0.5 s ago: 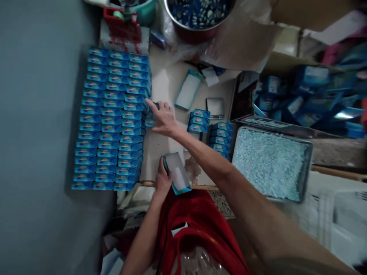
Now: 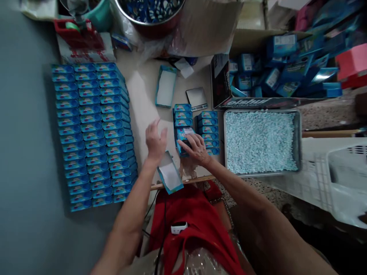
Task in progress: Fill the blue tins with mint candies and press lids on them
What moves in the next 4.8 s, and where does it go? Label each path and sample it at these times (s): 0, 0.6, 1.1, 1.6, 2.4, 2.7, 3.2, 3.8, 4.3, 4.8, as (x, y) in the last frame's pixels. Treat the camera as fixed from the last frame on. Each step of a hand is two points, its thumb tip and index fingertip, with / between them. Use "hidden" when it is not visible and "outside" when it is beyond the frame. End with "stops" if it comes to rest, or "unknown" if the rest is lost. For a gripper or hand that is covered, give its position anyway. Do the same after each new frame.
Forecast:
open blue cardboard box: (170, 173) (170, 173) (170, 173) (170, 173) (157, 168) (146, 177) (146, 177) (146, 177) (146, 177) hidden
stack of blue tins: (183, 115) (181, 107) (185, 111) (189, 115) (182, 118) stops
stack of blue tins: (184, 140) (175, 129) (179, 133) (184, 137) stops
stack of blue tins: (124, 189) (124, 189) (124, 189) (124, 189) (124, 189) (124, 189) (129, 195) (143, 196) (154, 157) (149, 159)
left hand: (165, 128)/(161, 119) (192, 101)/(188, 94) unknown
right hand: (185, 149)/(175, 141) (186, 136)/(175, 123) unknown

